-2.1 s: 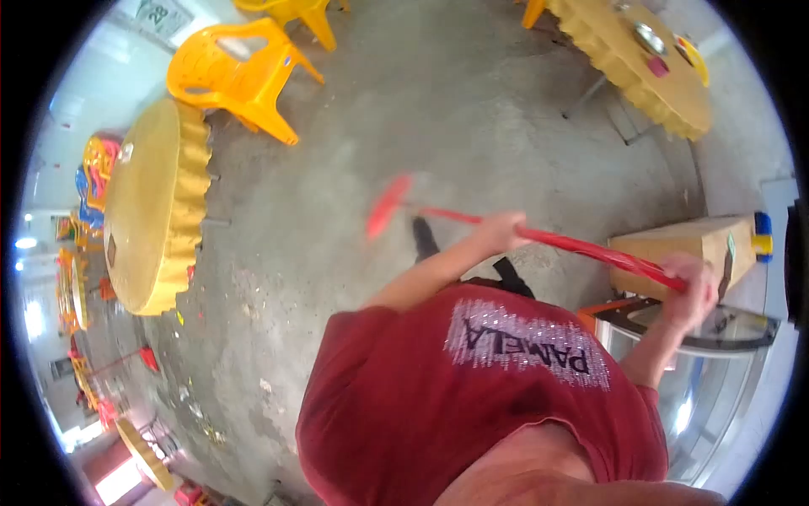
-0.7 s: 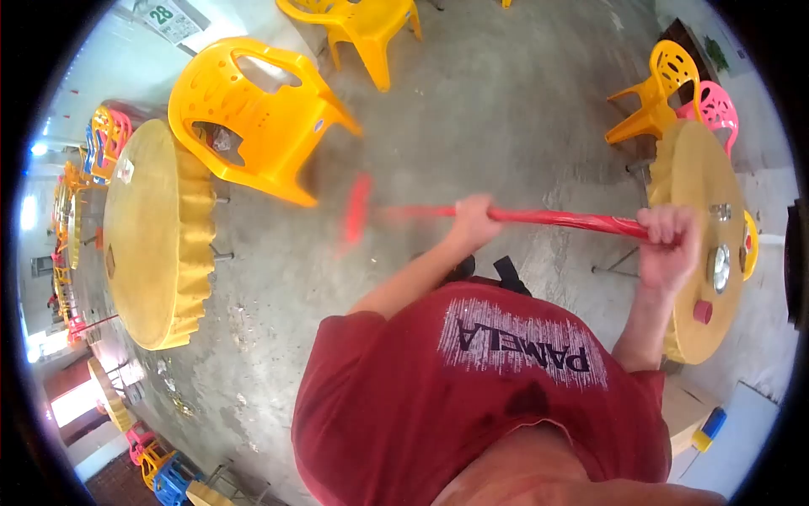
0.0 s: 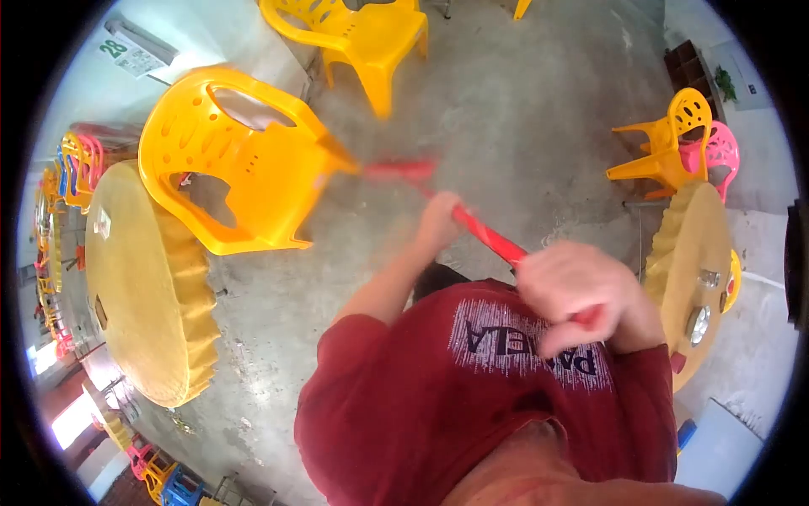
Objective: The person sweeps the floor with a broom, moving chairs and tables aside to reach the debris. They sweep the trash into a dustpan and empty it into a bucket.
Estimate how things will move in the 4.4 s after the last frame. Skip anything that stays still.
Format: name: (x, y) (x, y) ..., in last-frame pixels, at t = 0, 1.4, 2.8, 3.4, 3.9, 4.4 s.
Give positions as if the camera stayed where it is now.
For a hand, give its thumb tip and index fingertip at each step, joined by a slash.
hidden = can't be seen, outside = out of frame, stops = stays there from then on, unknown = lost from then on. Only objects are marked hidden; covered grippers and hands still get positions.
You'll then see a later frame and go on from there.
red long-handled broom: (461, 215) (446, 5) (406, 10) (486, 62) (471, 136) (444, 204)
left hand: (471, 213)/(460, 212) (472, 37)/(461, 39) (449, 31)/(436, 40) (496, 78)/(487, 83) (476, 140)/(468, 148) (461, 176)/(453, 192)
right hand: (543, 358)/(569, 316) outside unknown

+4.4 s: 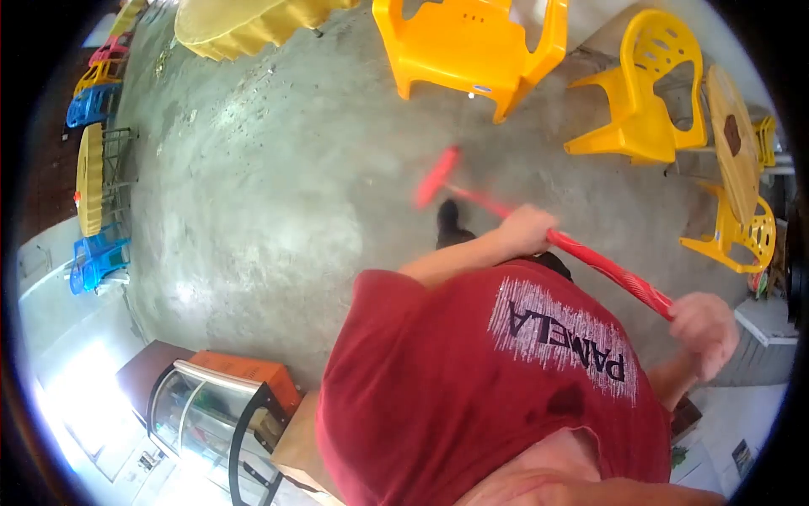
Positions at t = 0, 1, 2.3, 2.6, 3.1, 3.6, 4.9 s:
red long-handled broom: (546, 234) (333, 93) (344, 78) (505, 156) (566, 69) (553, 9) outside
yellow plastic armchair: (465, 44) (465, 44) (557, 166) (568, 228) stops
left hand: (559, 236)/(541, 232) (353, 72)/(352, 87) (366, 89)/(360, 95) (492, 155)/(487, 148) (569, 120)/(565, 110) (566, 76)/(554, 66) (572, 53)/(563, 46)
right hand: (705, 345)/(695, 349) (569, 46)/(579, 59) (561, 275)/(570, 280) (691, 278)/(689, 255) (513, 17)/(546, 24) unknown

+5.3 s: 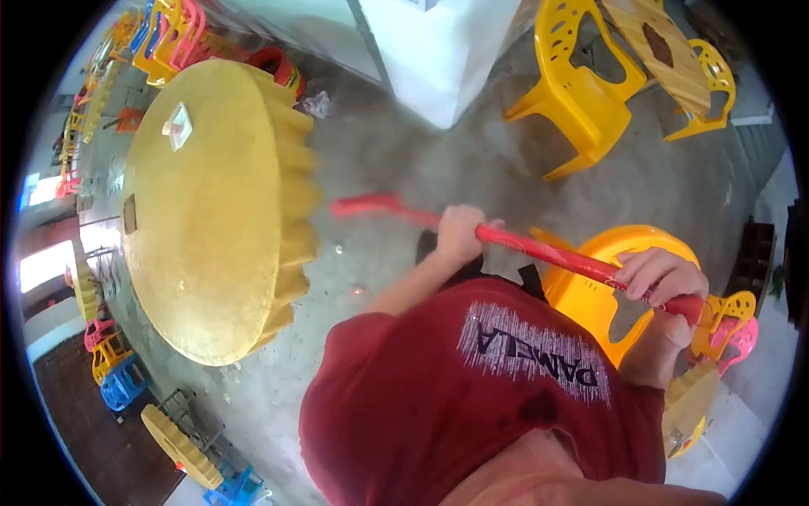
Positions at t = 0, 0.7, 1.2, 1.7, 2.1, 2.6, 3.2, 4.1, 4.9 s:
red long-handled broom: (487, 234) (356, 122) (363, 140) (430, 241) (367, 171) (566, 245) (520, 348) (340, 358) (352, 377)
left hand: (498, 223)/(477, 227) (388, 151)/(373, 157) (381, 139)/(374, 144) (436, 222)/(423, 225) (380, 174)/(371, 166) (566, 265)/(561, 250) (515, 329)/(506, 323) (362, 333)/(362, 328) (374, 365)/(368, 360)
right hand: (666, 330)/(654, 305) (410, 55)/(421, 52) (402, 185)/(403, 165) (527, 340)/(535, 340) (409, 230)/(408, 223) (650, 430)/(656, 397) (612, 439)/(603, 425) (387, 398)/(395, 397) (473, 441)/(467, 437)

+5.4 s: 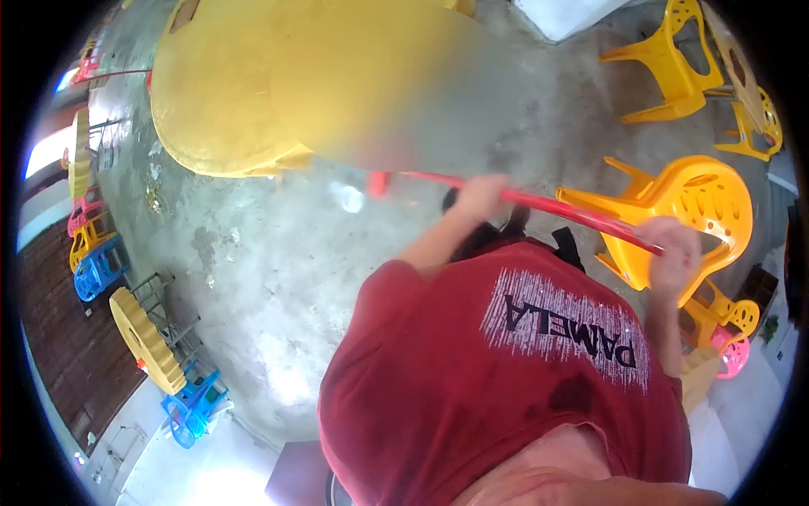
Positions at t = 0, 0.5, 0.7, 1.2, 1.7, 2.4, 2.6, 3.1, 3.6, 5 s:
red long-handled broom: (508, 195) (500, 187) (550, 221) (436, 207) (490, 218) (412, 189) (414, 194) (447, 214) (295, 227) (307, 331)
yellow plastic armchair: (660, 218) (660, 218) (660, 218) (660, 218) (662, 216) (598, 80) (573, 66) stops
left hand: (510, 194)/(505, 192) (502, 190)/(493, 184) (563, 232)/(554, 219) (441, 201)/(430, 205) (494, 215)/(486, 216) (422, 190)/(421, 193) (443, 183)/(441, 182) (509, 231)/(495, 214) (398, 326)/(396, 328) (331, 308)/(327, 302)
right hand: (670, 239)/(660, 239) (699, 223)/(689, 221) (741, 266)/(732, 273) (637, 198)/(655, 193) (643, 189)/(649, 189) outside/(538, 1) (536, 100)/(528, 81) (636, 220)/(636, 210) (376, 211)/(395, 212) (251, 315)/(254, 307)

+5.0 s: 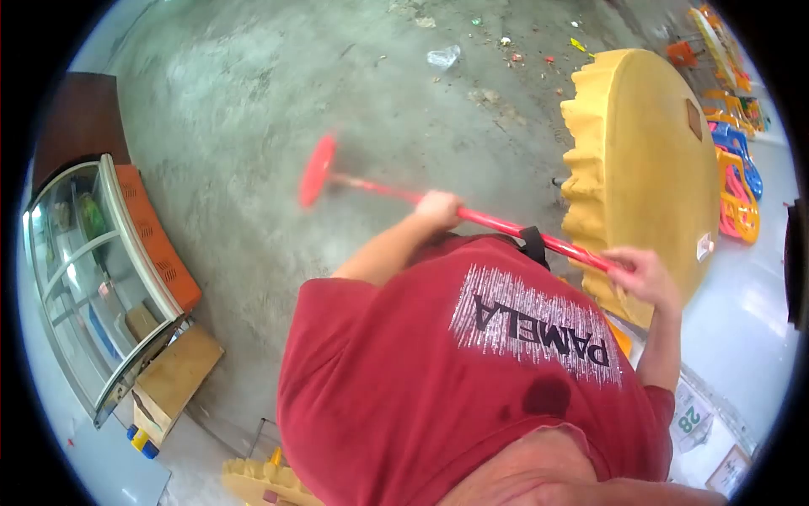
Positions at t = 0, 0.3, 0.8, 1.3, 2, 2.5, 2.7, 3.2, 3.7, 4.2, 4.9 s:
red long-handled broom: (461, 213) (450, 176) (572, 17) (451, 55) (242, 174) outside outside outside outside outside hidden
left hand: (459, 225)/(456, 214) (456, 187)/(442, 191) (576, 41)/(568, 39) (453, 84)/(443, 87) (252, 181)/(243, 195) outside outside (554, 19)/(544, 17) outside outside outside
right hand: (614, 273)/(604, 258) (597, 106)/(600, 122) unknown

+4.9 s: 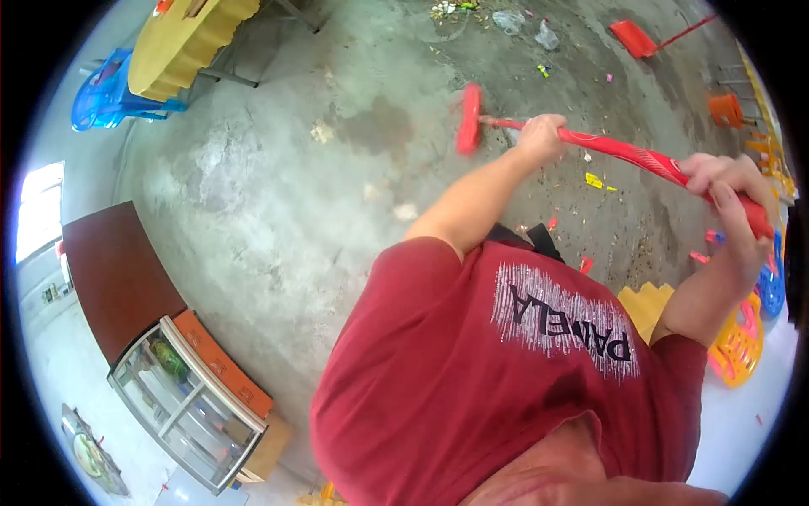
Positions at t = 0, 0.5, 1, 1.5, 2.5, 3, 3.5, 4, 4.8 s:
red long-handled broom: (569, 135) (520, 73) outside (623, 47) outside outside outside outside hidden
pile of food scraps and litter: (455, 10) (455, 10) (455, 10) (455, 10) (455, 10) outside (545, 52) stops
left hand: (566, 136)/(558, 135) (508, 94)/(495, 99) (508, 6)/(493, 6) (598, 77)/(593, 69) outside outside outside outside outside
right hand: (723, 187)/(722, 201) (643, 44)/(642, 48) outside (746, 116)/(737, 123) outside unknown

